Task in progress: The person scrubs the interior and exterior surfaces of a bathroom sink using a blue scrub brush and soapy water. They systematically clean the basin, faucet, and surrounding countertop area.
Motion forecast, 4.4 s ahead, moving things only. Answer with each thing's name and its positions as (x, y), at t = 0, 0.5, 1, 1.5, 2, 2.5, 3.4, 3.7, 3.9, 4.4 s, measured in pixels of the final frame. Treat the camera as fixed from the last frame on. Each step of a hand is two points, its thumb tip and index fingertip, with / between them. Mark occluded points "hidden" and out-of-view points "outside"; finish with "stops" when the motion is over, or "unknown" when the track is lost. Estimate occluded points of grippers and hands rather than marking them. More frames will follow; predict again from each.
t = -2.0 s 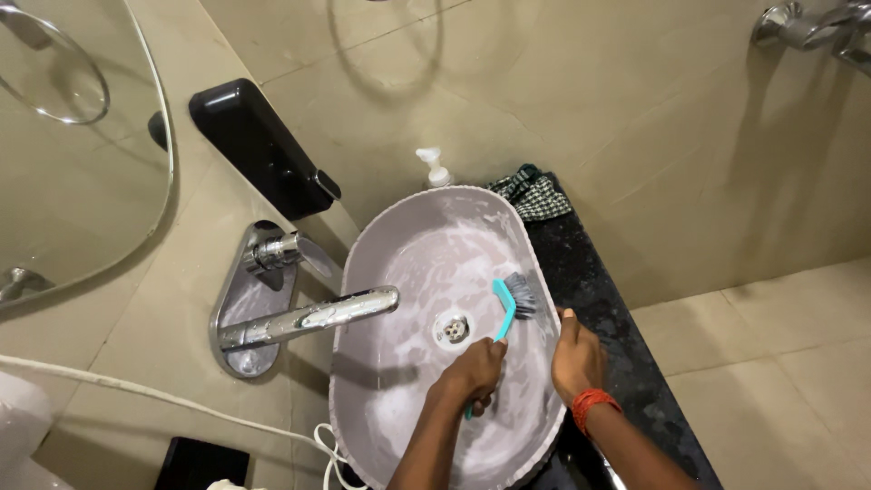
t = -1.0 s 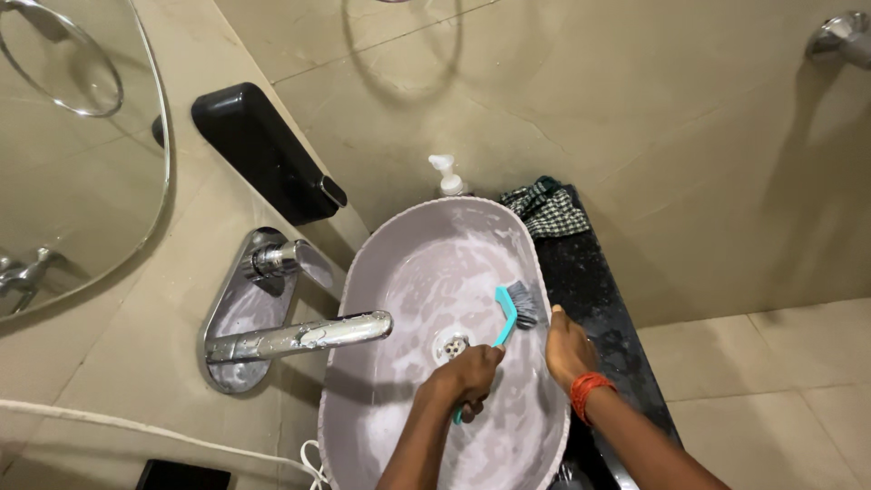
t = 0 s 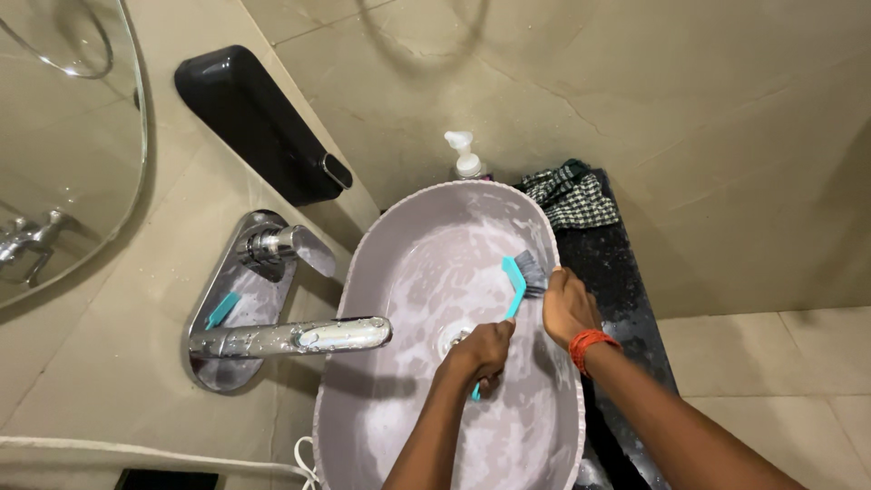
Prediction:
turquoise scrub brush: (514, 305) (516, 294) (506, 273) (503, 267) (508, 267) (501, 259) (510, 246) (514, 246) (502, 250) (506, 280)
left hand: (510, 315)/(506, 345) (509, 312)/(511, 341) (506, 285)/(509, 317) (505, 275)/(510, 304) (511, 276)/(518, 303) (504, 265)/(511, 290) (513, 252)/(518, 277) (517, 255)/(526, 280) (506, 254)/(515, 282) (507, 291)/(505, 332)
right hand: (561, 266)/(553, 274) (556, 249)/(557, 261) (552, 245)/(553, 258) stops

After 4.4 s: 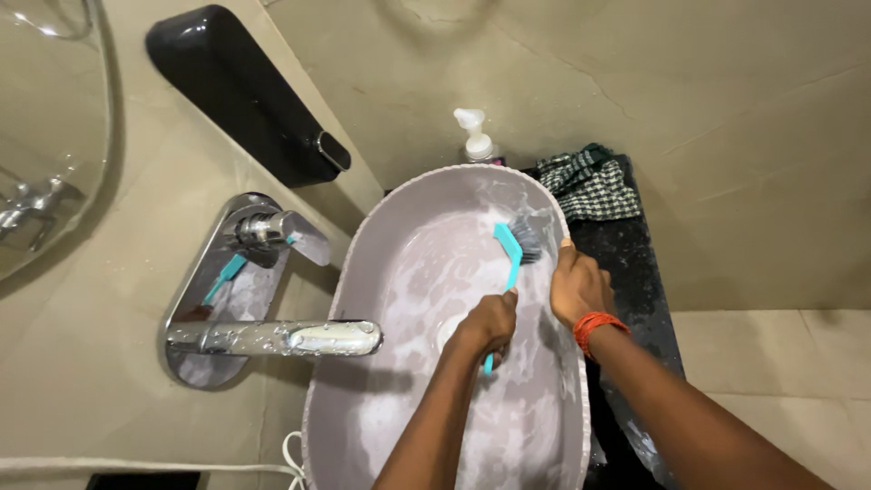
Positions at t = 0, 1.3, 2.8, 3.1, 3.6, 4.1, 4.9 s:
turquoise scrub brush: (513, 276) (498, 294) (441, 359) (436, 376) (432, 404) (423, 424) (396, 417)
left hand: (514, 288)/(509, 331) (419, 329)/(408, 339) (348, 404)/(319, 356) (348, 417)/(318, 371) (345, 437)/(309, 394) (331, 456)/(301, 417) (321, 412)/(320, 391)
right hand: (566, 240)/(567, 253) (502, 331)/(513, 310) (467, 384)/(478, 371) (468, 404)/(477, 393) (473, 436)/(449, 395) (457, 460)/(440, 422) (418, 441)/(406, 404)

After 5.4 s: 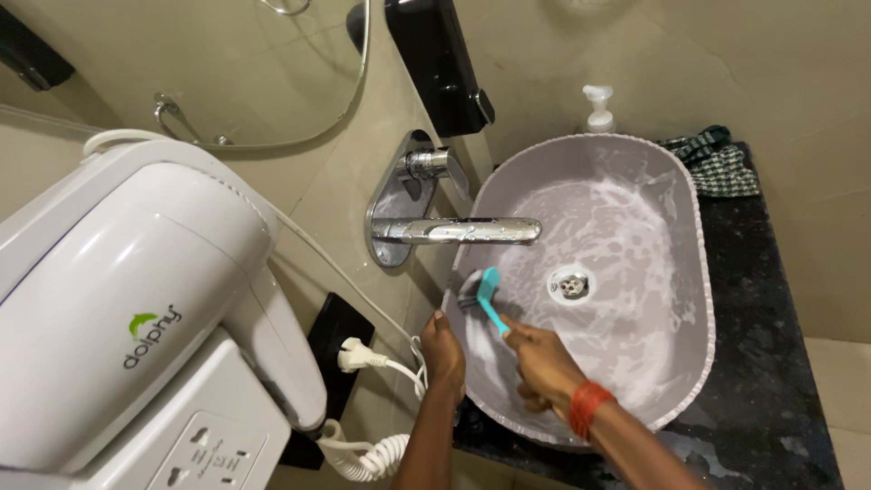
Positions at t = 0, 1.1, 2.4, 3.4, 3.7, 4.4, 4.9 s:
turquoise scrub brush: (497, 320) (486, 347) (495, 364) (523, 369) (528, 372) (521, 366) (514, 346)
left hand: (439, 313)/(455, 323) (410, 316)/(444, 304) (423, 329)/(439, 330) (434, 348)/(456, 339) (430, 351)/(450, 346) (435, 355)/(438, 356) (432, 355)/(440, 354)
right hand: (510, 336)/(498, 316) (501, 365)/(490, 340) (519, 383)/(502, 357) (558, 374)/(525, 357) (561, 375)/(529, 358) (556, 371)/(528, 358) (536, 354)/(509, 335)

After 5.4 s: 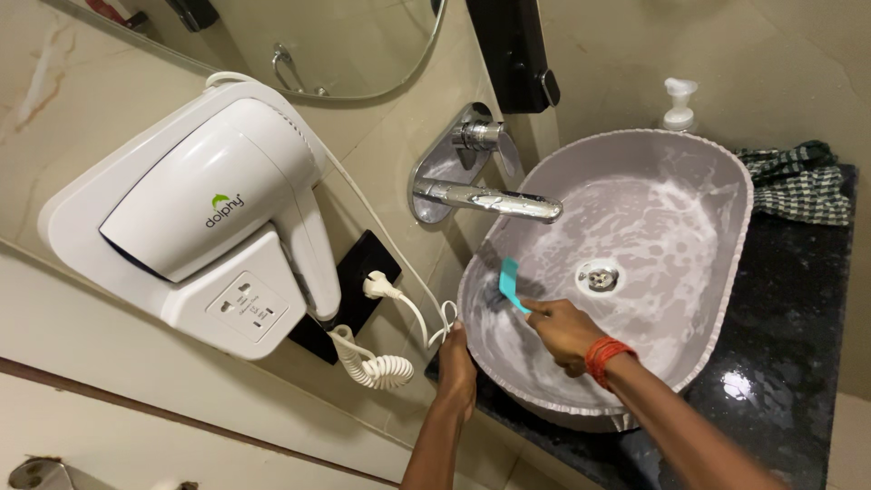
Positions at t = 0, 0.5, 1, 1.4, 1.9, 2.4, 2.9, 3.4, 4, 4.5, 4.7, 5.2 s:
turquoise scrub brush: (520, 305) (523, 344) (534, 354) (532, 350) (525, 328) (541, 320) (544, 350) (581, 346) (577, 366) (567, 369) (548, 363) (555, 368)
left hand: (458, 321)/(475, 318) (466, 329)/(475, 314) (466, 328)/(475, 322) (464, 331)/(474, 327) (460, 322)/(471, 325) (458, 315)/(471, 325) (458, 312)/(474, 324) (458, 312)/(472, 318) (461, 315)/(476, 323) (459, 315)/(479, 335) stops
right hand: (538, 320)/(523, 299) (548, 363)/(539, 346) (563, 365)/(537, 348) (564, 359)/(541, 343) (549, 356)/(538, 337) (572, 343)/(552, 326) (564, 375)/(556, 354) (612, 365)/(603, 349) (616, 386)/(597, 366) (612, 379)/(585, 365) (582, 380)/(560, 361) (591, 389)/(575, 368)

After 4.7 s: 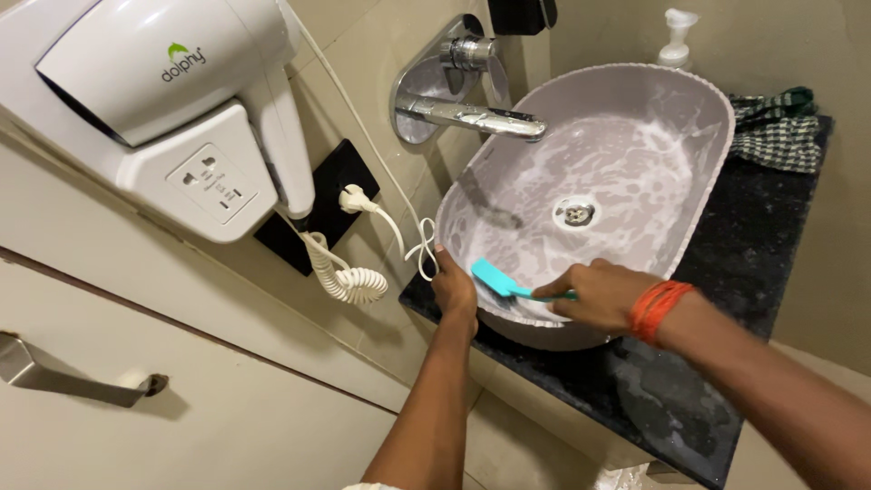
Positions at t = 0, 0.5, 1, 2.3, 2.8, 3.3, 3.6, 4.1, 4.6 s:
turquoise scrub brush: (520, 291) (526, 296) (554, 273) (514, 246) (551, 226) (576, 235) (589, 242) (585, 268) (574, 290)
left hand: (437, 244)/(453, 271) (438, 247)/(453, 276) (438, 253)/(450, 273) (434, 237)/(448, 257) stops
right hand: (551, 307)/(531, 291) (558, 315)/(545, 298) (574, 298)/(564, 281) (529, 268)/(529, 254) (559, 251)/(559, 235) (586, 259)/(583, 252) (600, 268)/(600, 252) (592, 292)/(597, 277) (574, 307)/(583, 304)

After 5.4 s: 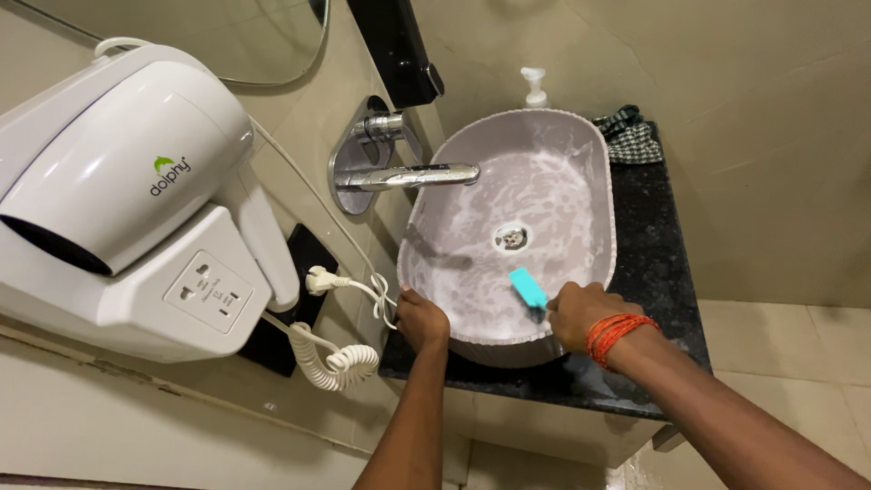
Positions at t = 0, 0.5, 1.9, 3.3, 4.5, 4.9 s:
turquoise scrub brush: (543, 302) (541, 304) (539, 281) (542, 309) (536, 305) (534, 306)
left hand: (404, 285)/(411, 291) (404, 283)/(408, 286) (530, 272)/(526, 288) (506, 315)/(503, 324) (506, 309)/(497, 317) (504, 309)/(503, 323)
right hand: (558, 318)/(557, 309) (554, 325)/(556, 313) (546, 288)/(534, 288) (613, 259)/(615, 240) stops

